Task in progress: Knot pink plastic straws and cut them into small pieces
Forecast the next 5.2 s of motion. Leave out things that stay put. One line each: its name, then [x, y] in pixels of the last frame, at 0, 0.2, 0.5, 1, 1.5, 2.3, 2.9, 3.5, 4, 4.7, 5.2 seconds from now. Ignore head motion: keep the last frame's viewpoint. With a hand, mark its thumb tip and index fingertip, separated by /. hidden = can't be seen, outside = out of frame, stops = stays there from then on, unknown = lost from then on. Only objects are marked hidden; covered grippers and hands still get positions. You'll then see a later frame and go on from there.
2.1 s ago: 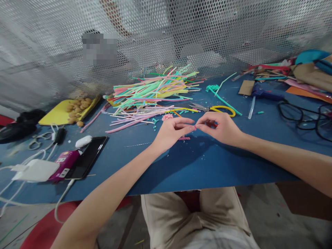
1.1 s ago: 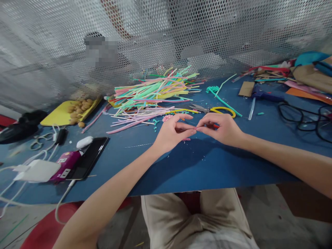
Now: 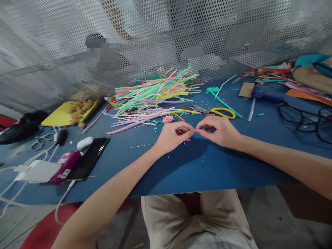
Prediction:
light pink knotted straw cluster: [168, 119] [168, 119] [168, 119] [168, 119] [172, 114] [197, 128] [196, 126] [197, 127] [196, 126] [188, 117] [177, 116]
small pink straw piece: [195, 131] [197, 127] [199, 125] [198, 127] [198, 126] hidden hidden hidden hidden hidden hidden
left hand: [196, 133]/[194, 133] [190, 129]/[190, 130] [168, 113]/[167, 112] [164, 116]/[163, 118] [163, 116]/[164, 116] [178, 128]/[183, 128] [179, 128]/[183, 127] [180, 129]/[184, 128] [179, 128]/[184, 127] [174, 121]/[177, 119] [172, 122]/[174, 119]
right hand: [199, 132]/[197, 131] [200, 130]/[200, 129] [202, 128]/[203, 127] [201, 129]/[203, 129] [201, 128]/[201, 127] [208, 129]/[207, 130] [206, 127]/[205, 127] [210, 123]/[205, 127] [207, 126]/[205, 125] [207, 123]/[208, 123] [203, 127]/[199, 124]

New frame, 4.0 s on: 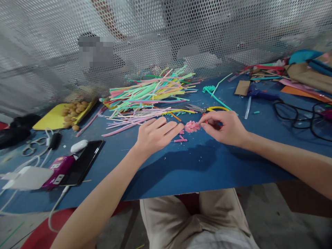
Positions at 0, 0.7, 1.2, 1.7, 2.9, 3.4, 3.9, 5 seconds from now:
light pink knotted straw cluster: [192, 127] [184, 117] [172, 116] [164, 115] stops
small pink straw knot: [174, 132] [174, 132] [174, 132] [174, 132] [174, 132] [177, 132] [179, 131] [188, 131]
left hand: [174, 129]/[180, 128] [170, 121]/[173, 119] [169, 122]/[170, 120] [181, 132]/[180, 132] [172, 129]/[174, 129] [176, 132]/[174, 133] [179, 130]/[180, 131] [189, 133]/[188, 133]
right hand: [203, 126]/[201, 125] [203, 123]/[204, 123] [199, 127]/[195, 124] [198, 128]/[189, 127] [196, 133]/[190, 131] [195, 135]/[189, 135] [194, 135]/[188, 132] [194, 130]/[191, 131]

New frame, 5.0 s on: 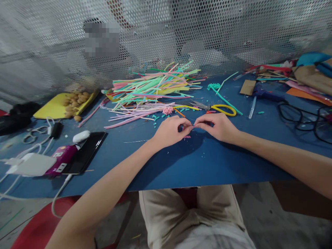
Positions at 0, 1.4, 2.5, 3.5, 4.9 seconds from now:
scissors with red and yellow handles: [209, 108] [219, 97] [214, 100] [213, 103] [218, 104]
small pink straw knot: [193, 127] hidden [194, 118] [197, 119] [197, 126]
left hand: [193, 128]/[191, 129] [176, 114]/[177, 112] [196, 121]/[193, 120] [198, 121]/[195, 125] [200, 129]/[201, 130]
right hand: [198, 126]/[195, 127] [220, 108]/[226, 109] [199, 119]/[206, 116] [199, 121]/[205, 119] [199, 124]/[208, 118]

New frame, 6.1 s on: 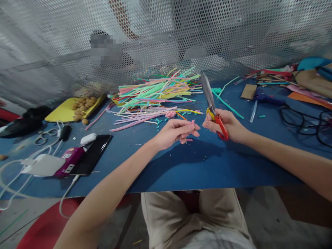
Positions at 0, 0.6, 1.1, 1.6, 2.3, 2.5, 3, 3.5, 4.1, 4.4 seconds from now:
scissors with red and yellow handles: [213, 111] [207, 118] [209, 129] [208, 129] [207, 129] [206, 129] [259, 94] [242, 100] [234, 100] [235, 99]
small pink straw knot: [193, 123] [185, 119] [190, 122] [189, 122] [189, 122] [189, 123] hidden hidden hidden hidden
left hand: [195, 127]/[199, 129] [189, 120]/[192, 122] [192, 127]/[194, 130] [192, 126]/[193, 130] [192, 127]/[193, 129] [191, 126]/[193, 129] [181, 113]/[183, 114] [187, 128]/[187, 125] [151, 106]/[153, 103] [149, 109]/[150, 107]
right hand: [203, 127]/[210, 124] [207, 132]/[216, 125] [205, 142]/[212, 134] [203, 143]/[212, 136] [203, 143]/[213, 137] [202, 142]/[213, 137] [262, 86]/[242, 101] [249, 92]/[230, 105] [240, 93]/[224, 109] [240, 93]/[225, 108]

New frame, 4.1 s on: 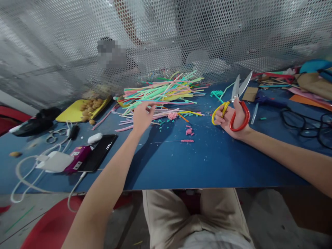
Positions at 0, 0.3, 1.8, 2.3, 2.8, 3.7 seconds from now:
scissors with red and yellow handles: [234, 102] [235, 101] [228, 100] [229, 101] stops
right hand: [240, 95]/[224, 110] [239, 96]/[225, 110] [228, 96]/[221, 109] [230, 97]/[220, 110] [228, 99]/[219, 111] [220, 103]/[218, 111]

